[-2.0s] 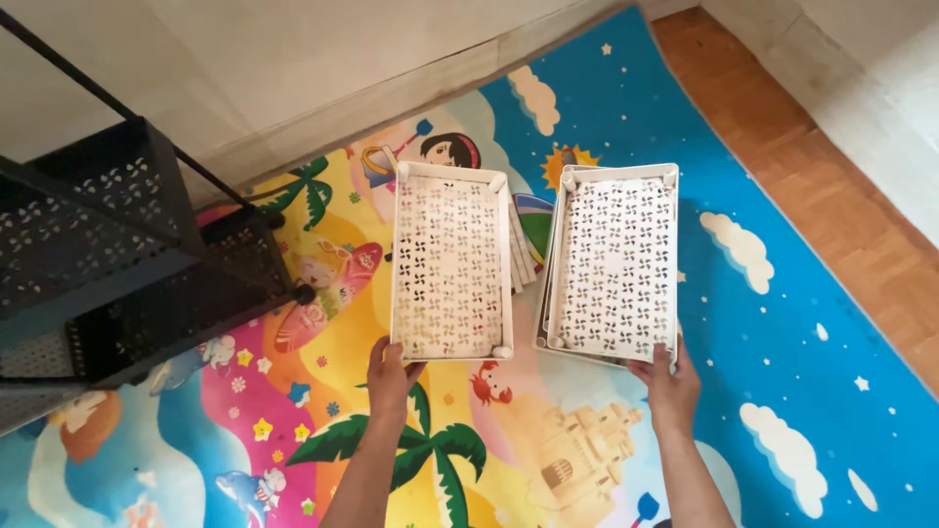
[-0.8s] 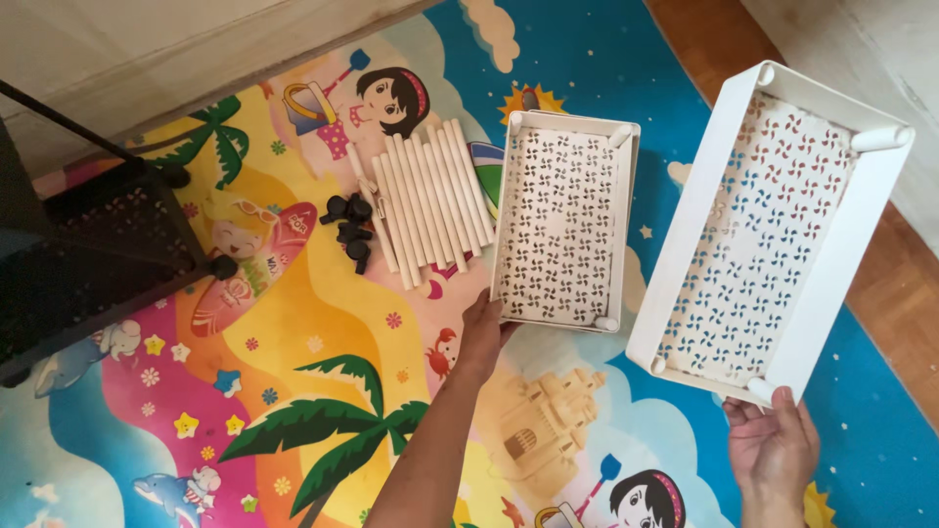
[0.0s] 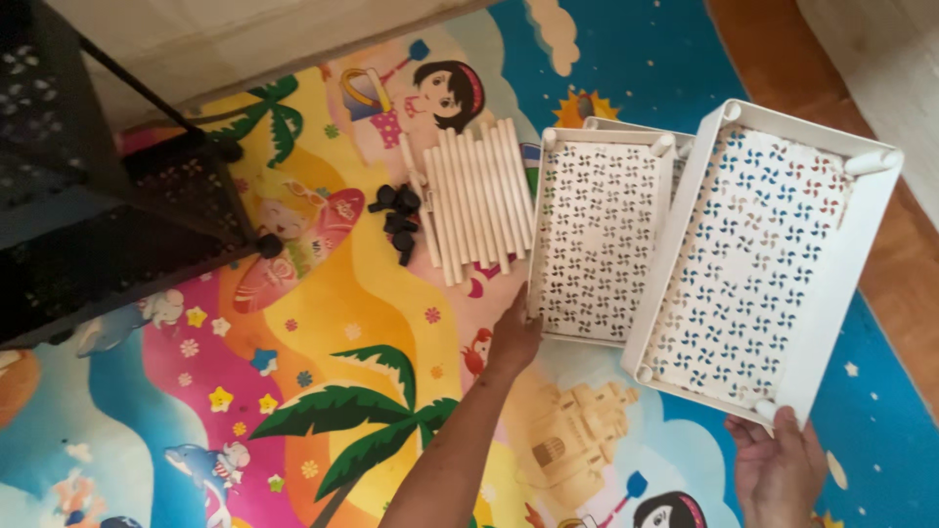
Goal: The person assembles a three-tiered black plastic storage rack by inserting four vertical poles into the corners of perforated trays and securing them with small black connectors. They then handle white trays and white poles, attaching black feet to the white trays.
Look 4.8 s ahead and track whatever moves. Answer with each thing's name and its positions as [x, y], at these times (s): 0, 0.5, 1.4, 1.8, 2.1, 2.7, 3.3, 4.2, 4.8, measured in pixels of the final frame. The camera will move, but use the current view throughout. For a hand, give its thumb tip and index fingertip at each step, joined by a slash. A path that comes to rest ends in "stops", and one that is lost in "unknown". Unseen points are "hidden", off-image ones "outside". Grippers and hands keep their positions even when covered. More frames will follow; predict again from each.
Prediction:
white perforated tray: [763, 271] [760, 280] [534, 260] [466, 259] [417, 297] [501, 253] [495, 241] [433, 229] [442, 228]
white perforated tray: [602, 238] [617, 233] [647, 249] stops
left hand: [540, 317]/[522, 283] [551, 299]/[541, 280] [469, 329]/[465, 301] [382, 314]/[403, 316] [398, 341]/[450, 340] [399, 336]/[430, 303] [462, 353]/[431, 281] [327, 286]/[326, 207] [355, 338]/[351, 263]
right hand: [786, 408]/[776, 386] [784, 430]/[780, 407] [609, 373]/[596, 357] [524, 400]/[548, 364] [370, 491]/[398, 445] [624, 332]/[610, 311] [597, 320]/[580, 303] [591, 297]/[571, 292] [544, 331]/[549, 293]

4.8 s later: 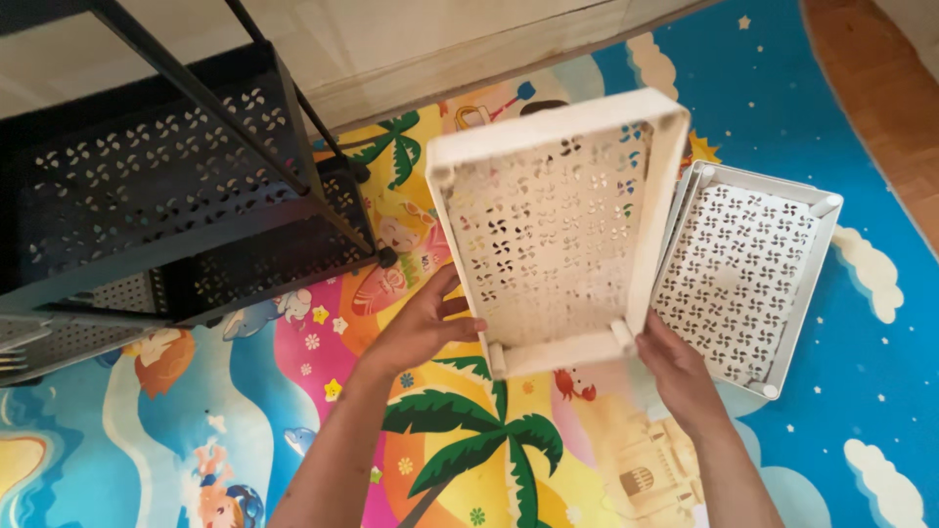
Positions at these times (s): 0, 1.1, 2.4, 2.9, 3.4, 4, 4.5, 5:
white perforated tray: [555, 238] [593, 267] [403, 324] [437, 332] [470, 317] [488, 315] [482, 274] [480, 256]
black caster wheel: hidden hidden [501, 262] [542, 246] [578, 268] [462, 277] [489, 287] [502, 309]
left hand: [482, 323]/[479, 262] [493, 317]/[468, 291] [389, 348]/[357, 346] [417, 347]/[386, 341] [451, 328]/[417, 321] [495, 344]/[444, 304] [497, 349]/[443, 289] [512, 313]/[461, 263]
right hand: [642, 337]/[644, 304] [673, 343]/[705, 294] [510, 280]/[513, 257] [550, 278]/[576, 247] [645, 250]/[594, 255] [507, 300]/[519, 243] [531, 320]/[544, 270] [535, 338]/[550, 281]

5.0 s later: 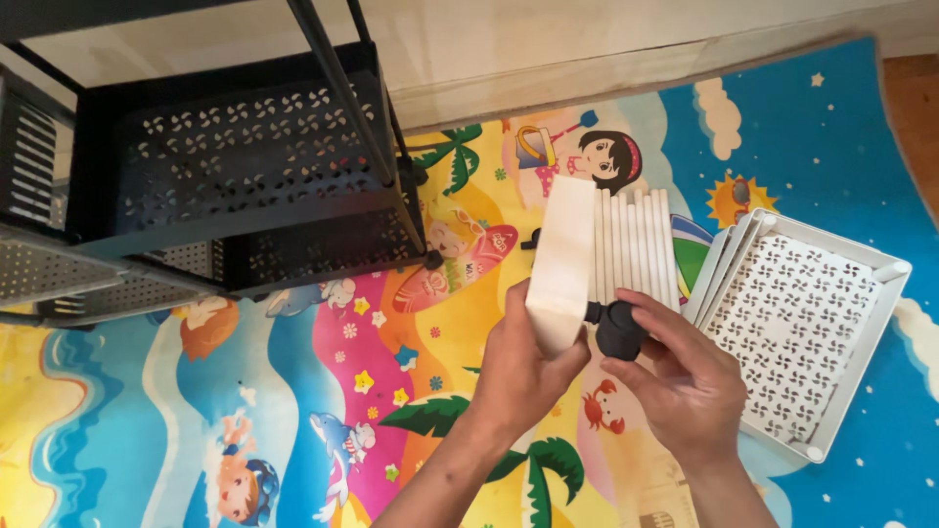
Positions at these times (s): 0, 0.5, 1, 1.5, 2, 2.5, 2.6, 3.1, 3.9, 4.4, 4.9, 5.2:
white perforated tray: [562, 271] [545, 264] [533, 307] [477, 323] [469, 302] [497, 291] [506, 289] [551, 307] [558, 309] [556, 310] [545, 282] [535, 300]
black caster wheel: [618, 329] [616, 311] [561, 418] [512, 433] [522, 416] [550, 411] [557, 412] [599, 442] [605, 463] [595, 463] [571, 437] [570, 459]
black caster wheel: [556, 255] [556, 255] [556, 255] [556, 255] [550, 271] [629, 272] [657, 273] [691, 309] [626, 296] [610, 308] [611, 314] [588, 400]
left hand: [586, 333]/[542, 276] [584, 345]/[545, 284] [512, 269]/[465, 222] [467, 304]/[420, 249] [471, 312]/[413, 261] [506, 303]/[447, 245] [521, 304]/[461, 240] [568, 319]/[502, 240] [584, 337]/[520, 254] [586, 351]/[519, 262] [578, 365]/[520, 276] [512, 257]/[477, 237]
right hand: [607, 362]/[633, 308] [634, 308]/[619, 288] [559, 456]/[562, 395] [577, 312]/[568, 301] [547, 287]/[551, 266] [632, 278]/[635, 263] [656, 288]/[665, 261] [692, 342]/[713, 299] [622, 330]/[639, 273] [604, 342]/[613, 285] [635, 307]/[612, 294] [586, 430]/[585, 376]

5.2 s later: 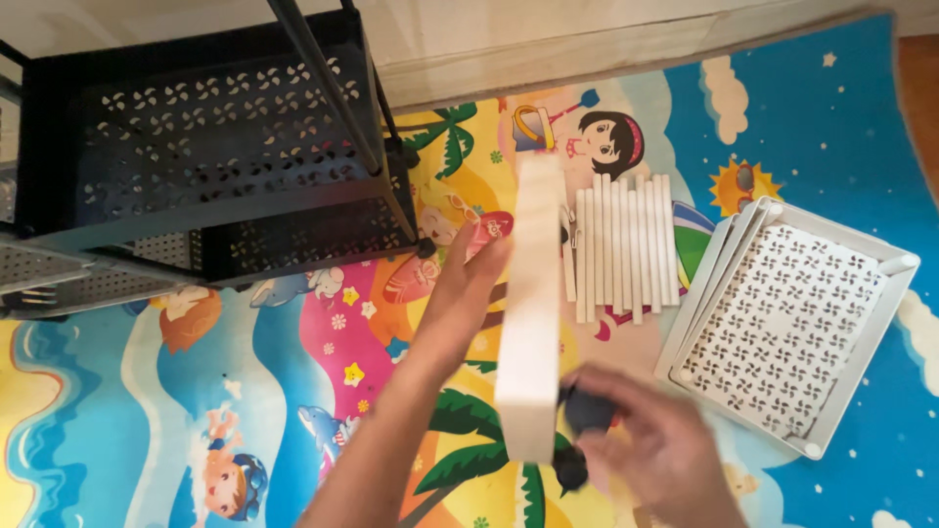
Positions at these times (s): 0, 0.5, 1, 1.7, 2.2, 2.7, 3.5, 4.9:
white perforated tray: [533, 301] [493, 310] [454, 269] [480, 270] [525, 250] [542, 256] [585, 272] [541, 269]
black caster wheel: [569, 466] [580, 396] [524, 307] [535, 307] [559, 304] [571, 310] hidden hidden
black caster wheel: [588, 408] [549, 456] [518, 403] [538, 408] [564, 406] [572, 416] [569, 435] hidden
black caster wheel: [557, 228] [557, 228] [554, 233] [606, 251] [701, 264] [691, 276] [660, 308] [597, 364]
left hand: [508, 256]/[472, 234] [494, 260]/[460, 224] [480, 315]/[434, 288] [514, 336]/[472, 312] [554, 328]/[522, 312] [568, 336]/[536, 317] [592, 361]/[535, 278] [538, 339]/[504, 266]
right hand: [586, 437]/[585, 381] [572, 473]/[555, 433] [554, 256]/[565, 219] [606, 260]/[609, 242] [680, 283]/[716, 248] [706, 291]/[686, 258] [634, 330]/[644, 296] [592, 388]/[579, 355]

